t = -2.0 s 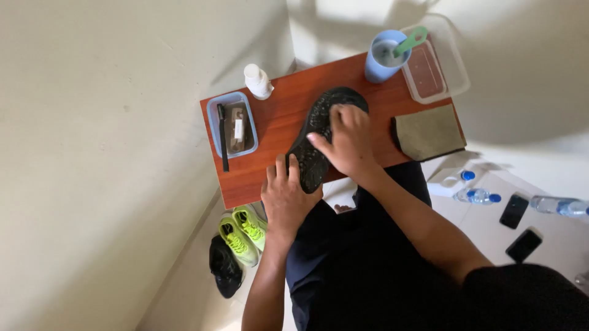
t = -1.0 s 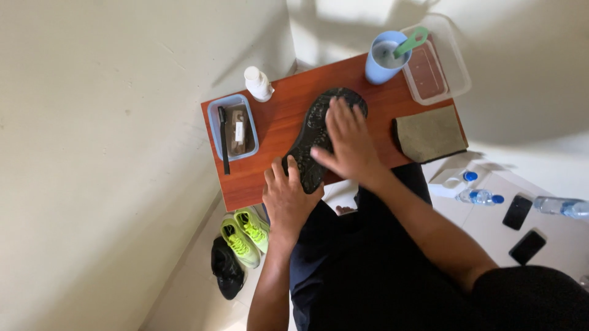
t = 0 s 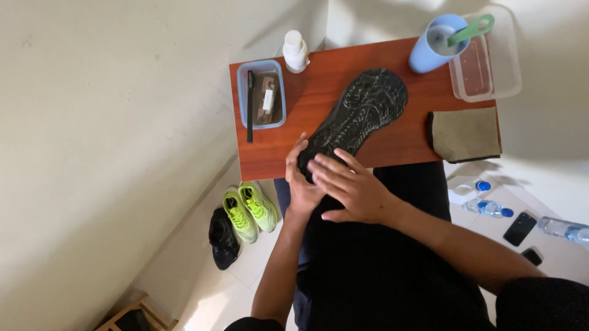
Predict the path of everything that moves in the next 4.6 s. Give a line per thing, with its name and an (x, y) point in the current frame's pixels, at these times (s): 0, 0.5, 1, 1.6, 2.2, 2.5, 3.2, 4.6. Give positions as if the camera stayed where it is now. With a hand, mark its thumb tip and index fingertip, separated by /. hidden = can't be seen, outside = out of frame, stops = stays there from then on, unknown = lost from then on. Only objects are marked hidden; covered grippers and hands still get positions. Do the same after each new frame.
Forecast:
black sneaker: (355, 120) (356, 121) (354, 123) (348, 123) (356, 116) (356, 118) (360, 107) (365, 117)
left hand: (342, 175)/(292, 153) (339, 172)/(302, 154) (347, 176)/(306, 161) (342, 170)/(303, 154) (339, 163)/(298, 136) (343, 172)/(314, 135) (323, 145)/(324, 117) (276, 113)/(263, 105)
right hand: (316, 222)/(313, 179) (328, 221)/(321, 194) (327, 161)/(324, 117) (340, 101)/(367, 64) (321, 207)/(312, 173) (358, 166)/(361, 133) (374, 136)/(381, 110) (325, 138)/(325, 132)

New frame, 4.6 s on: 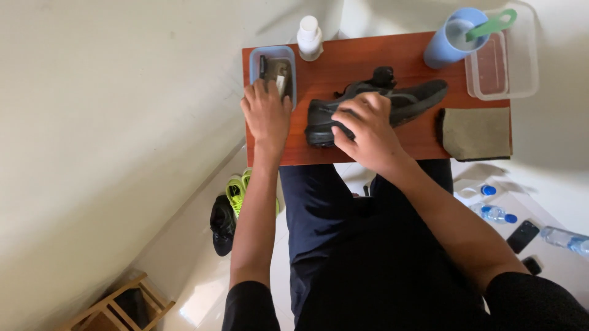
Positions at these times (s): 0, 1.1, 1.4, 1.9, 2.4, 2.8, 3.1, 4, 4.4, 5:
black sneaker: (375, 109) (376, 113) (376, 113) (376, 113) (376, 113) (376, 113) (376, 113) (376, 113) (368, 100) (351, 108)
wooden scrub brush: (281, 84) (274, 81) (305, 86) (488, 73) (541, 63) (506, 56) (500, 56) (574, 62) (468, 82) (430, 65)
left hand: (285, 101)/(273, 91) (267, 94)/(277, 78) (290, 101)/(300, 97) (421, 109)/(439, 108) (488, 108)/(487, 102) (469, 105)/(473, 110) (471, 106)/(476, 106) (427, 119)/(427, 107) (327, 145)/(327, 108) (329, 145)/(309, 142)
right hand: (333, 126)/(334, 120) (282, 81)/(267, 80) (309, 90)/(292, 80) (485, 94)/(490, 41) (535, 72)/(526, 60) (492, 69)/(508, 66) (491, 66)/(500, 70) (544, 74)/(571, 51) (455, 92)/(470, 69) (429, 72)/(428, 61)

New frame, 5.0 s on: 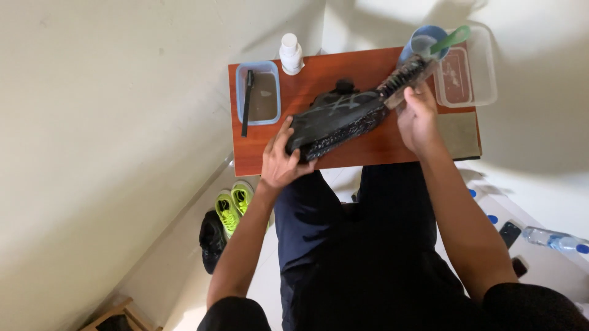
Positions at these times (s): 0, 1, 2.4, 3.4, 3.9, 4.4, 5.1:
black sneaker: (339, 120) (350, 111) (361, 98) stops
wooden scrub brush: (407, 80) (350, 120) (328, 149) (334, 160) (341, 162) (356, 163) (351, 154)
left hand: (319, 153)/(300, 150) (351, 159)/(314, 128) (353, 148)/(331, 125) (349, 148)/(325, 124) (352, 150)/(320, 122) (357, 161)/(321, 123) (358, 157)/(322, 122)
right hand: (406, 86)/(406, 76) (356, 130)/(364, 101) (335, 156)/(325, 136) (337, 165)/(331, 144) (350, 170)/(340, 152) (358, 173)/(354, 148) (355, 163)/(353, 139)

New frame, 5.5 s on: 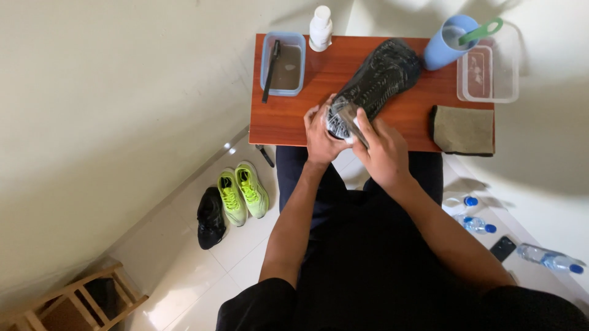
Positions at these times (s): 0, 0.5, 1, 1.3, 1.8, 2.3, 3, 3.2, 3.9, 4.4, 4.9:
wooden scrub brush: (352, 123) (337, 100) (342, 120) (323, 136) (344, 115) (354, 116) (364, 124) (346, 141) (342, 129) (333, 131) (341, 110)
left hand: (364, 137)/(332, 99) (361, 136)/(331, 101) (358, 125)/(329, 95) (336, 130)/(324, 101) (358, 127)/(332, 99) (364, 131)/(332, 98) (365, 133)/(334, 96) (359, 125)/(333, 95) (358, 129)/(332, 98) (347, 124)/(332, 101) (357, 134)/(331, 105)
right hand: (357, 137)/(357, 110) (337, 112)/(337, 85) (345, 132)/(344, 107) (326, 147)/(319, 124) (345, 127)/(346, 101) (356, 127)/(358, 100) (365, 134)/(370, 107) (352, 151)/(346, 127) (348, 143)/(342, 117) (339, 140)/(331, 117) (345, 120)/(345, 94)

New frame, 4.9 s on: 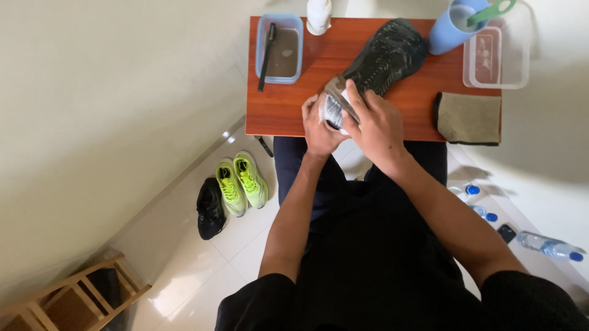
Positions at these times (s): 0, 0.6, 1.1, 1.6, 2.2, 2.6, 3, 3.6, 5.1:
wooden scrub brush: (342, 99) (339, 113) (354, 106) (342, 129) (340, 134) (334, 133) (337, 103) (345, 124) (344, 105)
right hand: (346, 110)/(346, 83) (345, 123)/(341, 97) (358, 119)/(359, 90) (351, 140)/(341, 116) (350, 143)/(338, 124) (346, 138)/(329, 121) (343, 113)/(338, 86) (354, 134)/(346, 107) (347, 115)/(347, 87)

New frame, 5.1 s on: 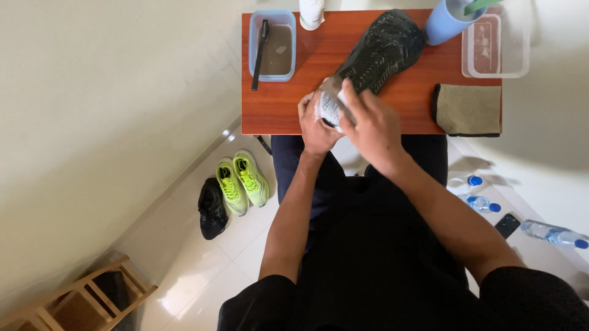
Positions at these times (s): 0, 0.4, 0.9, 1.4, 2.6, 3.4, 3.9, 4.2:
wooden scrub brush: (340, 101) (345, 115) (361, 129) (341, 92) (358, 122) (342, 128) (346, 141) (333, 100)
left hand: (354, 117)/(328, 90) (360, 123)/(327, 83) (361, 128)/(327, 83) (359, 125)/(328, 89) (362, 125)/(327, 84) (357, 116)/(329, 86) (350, 113)/(329, 85) (348, 117)/(328, 91)
right hand: (343, 111)/(342, 82) (348, 125)/(348, 97) (364, 140)/(364, 112) (343, 103)/(344, 72) (362, 134)/(361, 105) (350, 138)/(342, 111) (358, 147)/(344, 128) (337, 111)/(334, 84)

